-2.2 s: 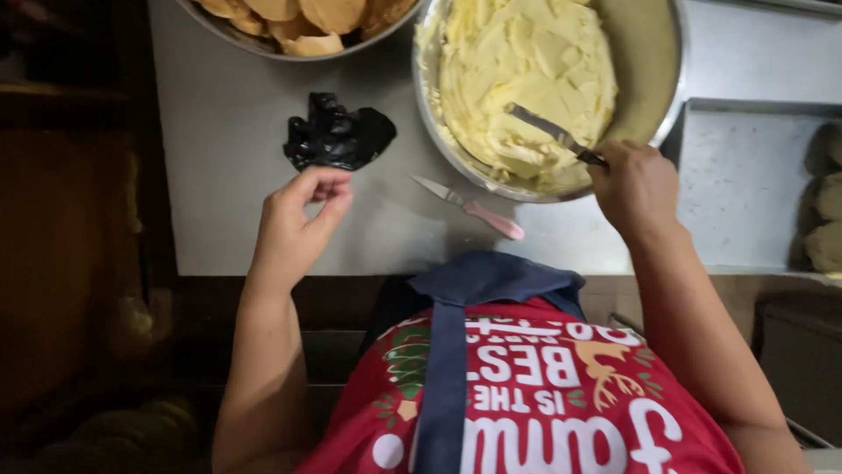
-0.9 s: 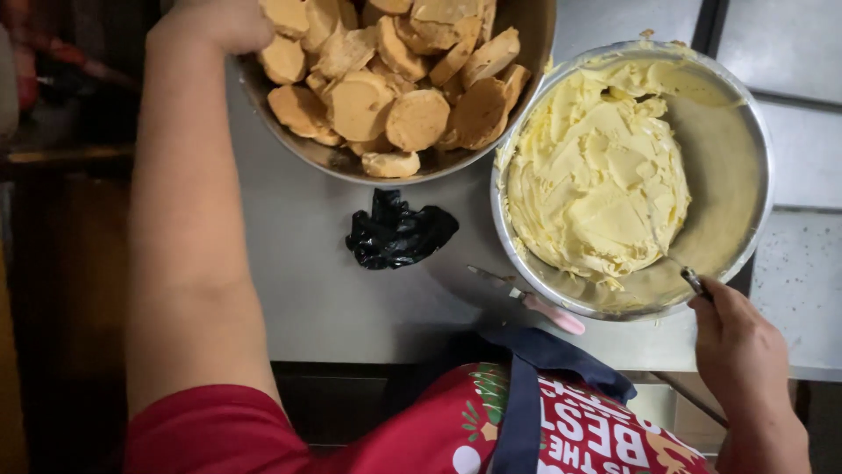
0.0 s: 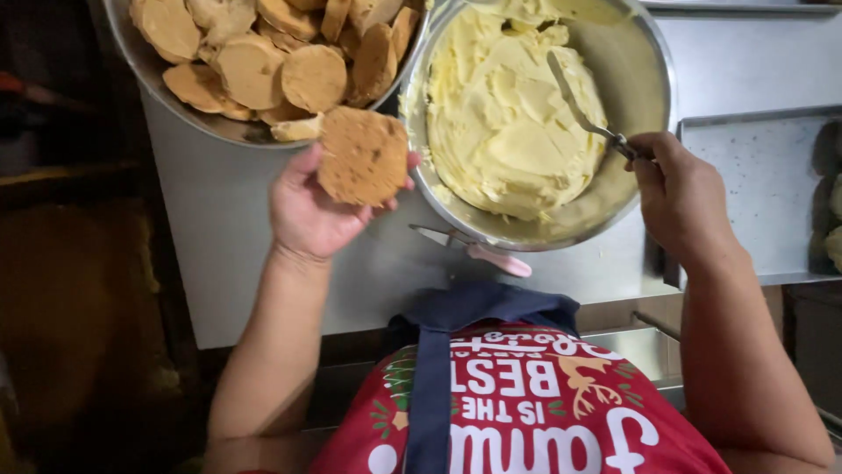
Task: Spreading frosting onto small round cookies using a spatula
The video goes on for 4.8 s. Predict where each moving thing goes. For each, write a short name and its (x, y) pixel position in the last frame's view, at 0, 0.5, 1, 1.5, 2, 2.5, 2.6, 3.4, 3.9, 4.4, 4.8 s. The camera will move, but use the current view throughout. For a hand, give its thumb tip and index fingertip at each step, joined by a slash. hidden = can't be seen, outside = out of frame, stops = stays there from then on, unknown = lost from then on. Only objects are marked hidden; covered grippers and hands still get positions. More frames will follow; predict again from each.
black-handled offset spatula: (605, 133) (604, 168) stops
pink-handled paring knife: (470, 246) (470, 246) (454, 250) (430, 287) (423, 288) (427, 278) (431, 277) (422, 290) (422, 294) (421, 289) (423, 282)
round pitted golden cookie: (363, 155) (387, 223) (385, 274) (396, 282) (400, 278) (410, 286) (407, 285) (400, 268) (398, 282) (395, 290) (389, 290)
left hand: (321, 149)/(384, 125) (350, 223)/(391, 195) (375, 269)/(382, 258) (386, 274)/(394, 275) (388, 269)/(406, 271) (400, 276)/(412, 275) (398, 275)/(410, 273) (405, 281)/(396, 262) (397, 290)/(393, 266) (395, 296)/(392, 275) (395, 292)/(388, 277)
right hand: (640, 165)/(632, 148) (593, 236)/(581, 217) (461, 259)/(459, 248) (435, 302)/(416, 257) (430, 295)/(410, 255) (436, 284)/(415, 261) (441, 289)/(418, 265) (433, 298)/(415, 255) (428, 300)/(411, 262) (429, 297)/(413, 267) (436, 282)/(418, 260)

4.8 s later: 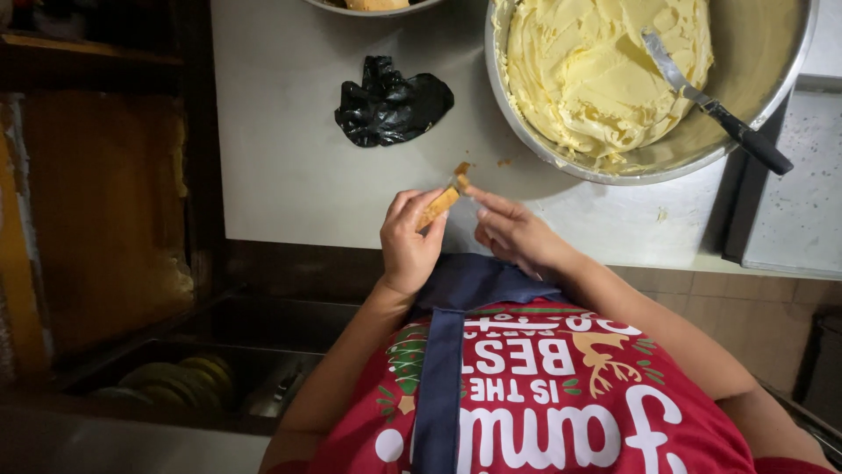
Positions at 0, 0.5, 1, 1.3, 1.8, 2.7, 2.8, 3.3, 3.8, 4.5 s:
black-handled offset spatula: (708, 103) (708, 103) (708, 103) (708, 103) (708, 103) (758, 77) (738, 94) (656, 147) (721, 168) (705, 171)
pink-handled paring knife: (474, 205) (473, 228) (469, 229) (470, 222) (491, 164) (513, 191) stops
round pitted golden cookie: (437, 207) (444, 187) (451, 198) (449, 198) (417, 193) (489, 158) (492, 161) (519, 141) (570, 121) (605, 137)
left hand: (441, 211)/(439, 191) (433, 185)/(434, 186) (442, 190)/(442, 186) (437, 192)/(437, 190) (423, 187)/(408, 174) (450, 150)/(504, 132) (452, 151)/(504, 132) (477, 129)/(515, 104) (534, 110)/(577, 90) (580, 135)/(597, 96)
right hand: (484, 212)/(467, 188) (476, 238)/(474, 181) (470, 241)/(470, 180) (472, 229)/(461, 182) (499, 210)/(495, 179) (771, 100)/(762, 102) (751, 112)/(745, 125) (669, 167)/(661, 161) (735, 186)/(726, 174) (698, 195)/(695, 172)

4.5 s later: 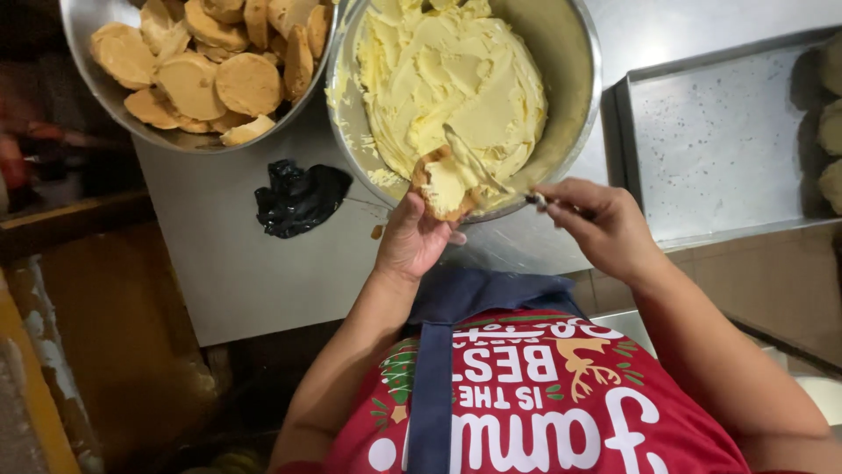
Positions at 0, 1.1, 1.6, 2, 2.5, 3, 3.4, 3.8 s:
black-handled offset spatula: (524, 196) (534, 225) (611, 216) (515, 228) (533, 207) (532, 225) (498, 218) (532, 199)
round pitted golden cookie: (447, 184) (425, 167) (433, 177) (447, 184) (453, 198) (435, 176) (458, 183) (455, 193)
left hand: (413, 195)/(438, 149) (388, 177)/(416, 158) (397, 186)/(429, 164) (451, 209)/(431, 152) (416, 213)/(442, 169) (399, 196)/(422, 151) (442, 209)/(441, 166) (415, 208)/(446, 167)
right hand: (544, 211)/(533, 192) (552, 235)/(538, 222) (672, 238)/(633, 218) (534, 247)/(520, 232) (557, 220)/(548, 212) (556, 236)/(542, 225) (527, 233)/(513, 220) (552, 210)/(542, 204)

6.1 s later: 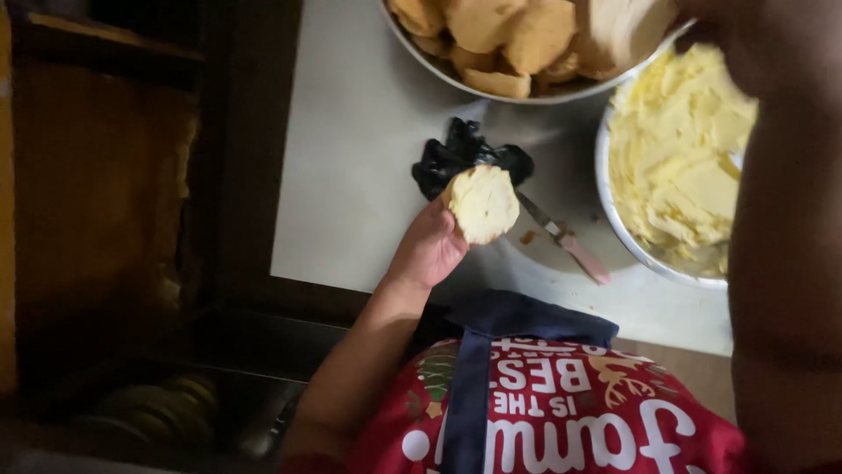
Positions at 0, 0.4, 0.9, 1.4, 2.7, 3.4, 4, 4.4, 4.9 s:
black-handled offset spatula: (737, 161) (737, 161) (737, 161) (737, 161) (800, 246) (719, 285) (714, 291) (700, 307) (705, 286)
round pitted golden cookie: (483, 204) (551, 219) (592, 244) (606, 246) (590, 263) (620, 263) (661, 287) (670, 256) (674, 282)
round smooth golden cookie: (629, 26) (599, 216) (635, 255) (629, 262) (574, 253) (602, 251) (643, 271) (654, 238) (656, 264)
left hand: (452, 213)/(478, 169) (545, 243)/(548, 181) (593, 276)/(591, 212) (632, 300)/(613, 233) (569, 243)/(603, 256) (600, 240)/(633, 268) (654, 263)/(664, 264) (658, 249)/(656, 226) (673, 259)/(672, 255)
right hand: (673, 20)/outside (631, 221)/(627, 196) (674, 273)/(685, 230) (668, 290)/(705, 241) outside (806, 327)/(788, 300) (801, 328)/(806, 311) (814, 340)/(801, 330) (791, 327)/(786, 305)

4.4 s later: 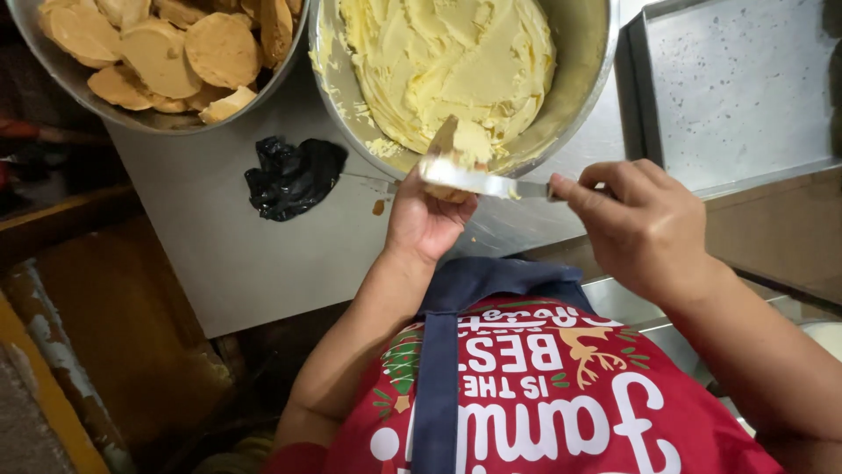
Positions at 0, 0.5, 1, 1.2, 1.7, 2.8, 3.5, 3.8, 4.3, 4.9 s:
black-handled offset spatula: (537, 191) (546, 165) (522, 183) (552, 109) (516, 144) (553, 181) (512, 202) (522, 170) (528, 160) (531, 194)
round pitted golden cookie: (466, 162) (472, 186) (459, 159) (455, 179) (412, 179) (450, 201) (450, 170) (454, 180) (453, 187) (445, 187)
round smooth golden cookie: (441, 154) (445, 179) (434, 154) (429, 174) (388, 179) (422, 198) (423, 165) (428, 176) (423, 184) (420, 176)
left hand: (434, 165)/(449, 139) (442, 169)/(468, 159) (426, 155)/(437, 143) (419, 167)/(442, 163) (372, 171)/(400, 178) (411, 194)/(436, 167) (414, 172)/(423, 132) (414, 159)/(436, 166) (421, 172)/(437, 162) (434, 184)/(431, 157)
right hand: (582, 182)/(554, 181) (576, 176)/(559, 158) (561, 185)/(540, 178) (597, 114)/(576, 101) (539, 149)/(533, 144) (586, 195)/(573, 178) (558, 201)/(533, 200) (560, 176)/(545, 175) (563, 159)/(549, 160) (569, 199)/(552, 186)

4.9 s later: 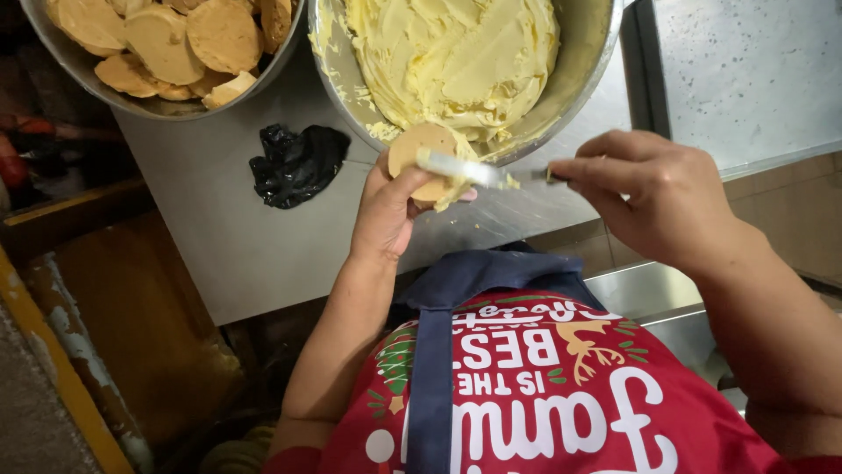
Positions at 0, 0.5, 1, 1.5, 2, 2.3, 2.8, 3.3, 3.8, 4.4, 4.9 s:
black-handled offset spatula: (533, 176) (512, 183) (541, 144) (524, 166) (515, 150) (525, 124) (502, 136) (499, 185) (511, 194) (497, 200) (512, 170)
round pitted golden cookie: (447, 171) (455, 159) (463, 168) (455, 163) (459, 176) (439, 173) (405, 163) (423, 160) (441, 167) (435, 167) (438, 193)
round smooth golden cookie: (422, 161) (428, 156) (436, 165) (428, 162) (433, 173) (410, 178) (380, 168) (396, 160) (413, 163) (410, 163) (411, 188)
left hand: (435, 168)/(433, 142) (416, 150)/(430, 152) (422, 156)/(440, 161) (419, 157)/(441, 165) (427, 164)/(443, 165) (410, 166)/(424, 164) (360, 170)/(379, 162) (378, 152)/(404, 154) (394, 169)/(416, 167) (390, 174)/(411, 172) (401, 175)/(432, 159)
right hand: (572, 180)/(553, 167) (545, 192)/(536, 184) (566, 158)/(559, 139) (548, 171)/(539, 163) (545, 154)/(535, 146) (562, 128)/(549, 125) (526, 138)/(521, 132) (535, 188)/(523, 185) (546, 197)/(533, 195) (534, 208)/(518, 200) (546, 178)/(532, 163)

